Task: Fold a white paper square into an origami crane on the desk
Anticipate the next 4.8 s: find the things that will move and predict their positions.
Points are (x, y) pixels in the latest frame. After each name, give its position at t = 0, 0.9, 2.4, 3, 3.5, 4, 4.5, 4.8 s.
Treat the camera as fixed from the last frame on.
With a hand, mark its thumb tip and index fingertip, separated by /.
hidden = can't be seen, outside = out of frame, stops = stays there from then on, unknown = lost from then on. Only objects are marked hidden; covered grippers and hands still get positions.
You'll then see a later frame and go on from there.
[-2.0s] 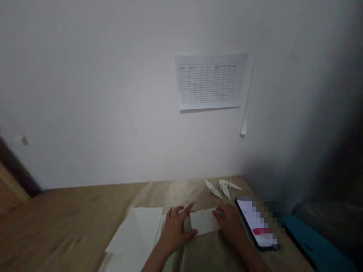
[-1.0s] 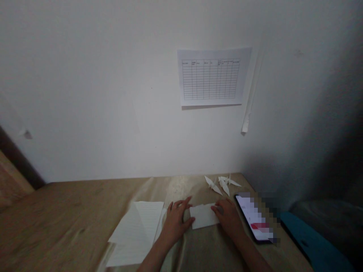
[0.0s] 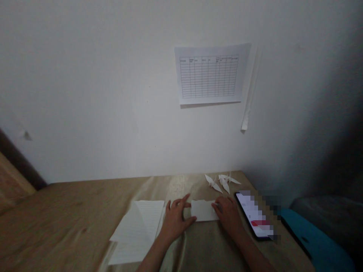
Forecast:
left hand: (194, 220)/(189, 195) (193, 217)/(194, 211) (195, 222)/(196, 206) (193, 224)/(194, 198) (191, 223)/(192, 195) stops

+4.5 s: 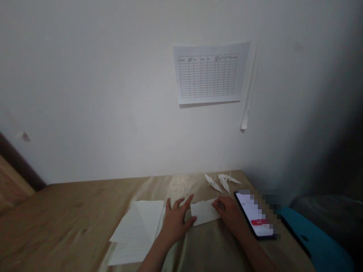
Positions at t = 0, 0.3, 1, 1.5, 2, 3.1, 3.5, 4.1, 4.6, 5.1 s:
left hand: (194, 219)/(193, 195) (193, 220)/(192, 195) (193, 222)/(196, 209) (195, 223)/(194, 212) (195, 224)/(194, 212) (193, 228)/(198, 211) stops
right hand: (215, 203)/(215, 205) (215, 204)/(214, 205) (216, 205)/(215, 206) (215, 204)/(214, 206) (215, 204)/(214, 206) (215, 205)/(213, 203) (200, 222)/(204, 204) (210, 221)/(212, 198) (225, 217)/(218, 197) (231, 218)/(219, 197)

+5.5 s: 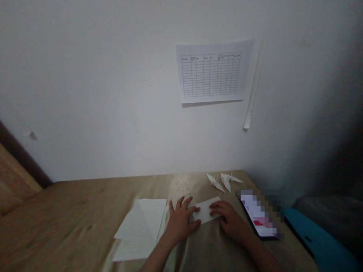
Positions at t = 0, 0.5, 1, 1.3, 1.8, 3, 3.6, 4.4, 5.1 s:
left hand: (199, 224)/(199, 211) (205, 224)/(200, 210) (195, 229)/(198, 213) (194, 230)/(198, 212) (195, 227)/(197, 209) (200, 219)/(200, 214) stops
right hand: (224, 222)/(211, 215) (214, 220)/(213, 205) (228, 216)/(215, 203) (232, 217)/(217, 203) (227, 218)/(214, 206) (213, 218)/(210, 221) (216, 207)/(217, 212) (215, 205)/(216, 208) (214, 205)/(215, 208)

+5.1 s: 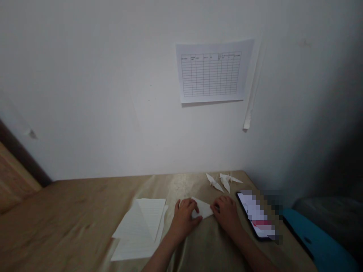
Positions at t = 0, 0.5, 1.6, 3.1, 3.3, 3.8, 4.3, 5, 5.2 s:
left hand: (199, 220)/(198, 213) (199, 220)/(202, 209) (199, 220)/(205, 210) (202, 223)/(205, 208) (201, 223)/(205, 209) (202, 224)/(205, 209) (206, 219)/(204, 209) (201, 224)/(204, 213) (200, 224)/(204, 215)
right hand: (214, 205)/(215, 208) (214, 205)/(214, 207) (214, 205)/(214, 208) (221, 211)/(212, 203) (223, 213)/(211, 204) (221, 211)/(212, 205) (210, 215)/(211, 205) (223, 213)/(214, 202) (225, 214)/(214, 202)

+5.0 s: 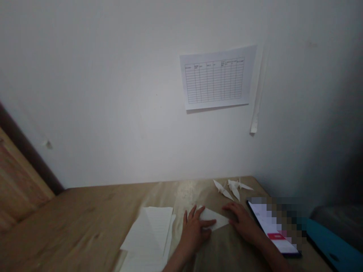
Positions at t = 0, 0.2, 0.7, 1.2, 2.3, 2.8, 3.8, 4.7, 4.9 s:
left hand: (210, 234)/(214, 222) (210, 234)/(214, 224) (215, 234)/(215, 221) (214, 233)/(214, 224) (213, 229)/(212, 225) (210, 225)/(211, 223) (201, 214)/(203, 214) (209, 226)/(210, 215) (213, 231)/(213, 219)
right hand: (234, 223)/(223, 210) (237, 223)/(224, 210) (229, 221)/(220, 220) (225, 227)/(220, 221) (226, 229)/(221, 223) (226, 221)/(223, 224) (226, 213)/(224, 209) (223, 220)/(219, 215) (226, 218)/(223, 218)

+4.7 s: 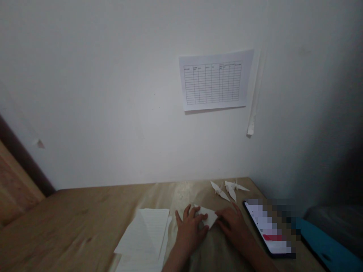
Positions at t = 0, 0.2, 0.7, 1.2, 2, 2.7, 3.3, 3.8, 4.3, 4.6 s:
right hand: (220, 221)/(215, 216) (222, 219)/(219, 220) (221, 221)/(218, 222) (220, 220)/(219, 224) (216, 212)/(214, 212) (215, 210)/(214, 211) (215, 209)/(214, 209) (215, 210)/(214, 211) (218, 211)/(216, 213) (219, 212)/(218, 214)

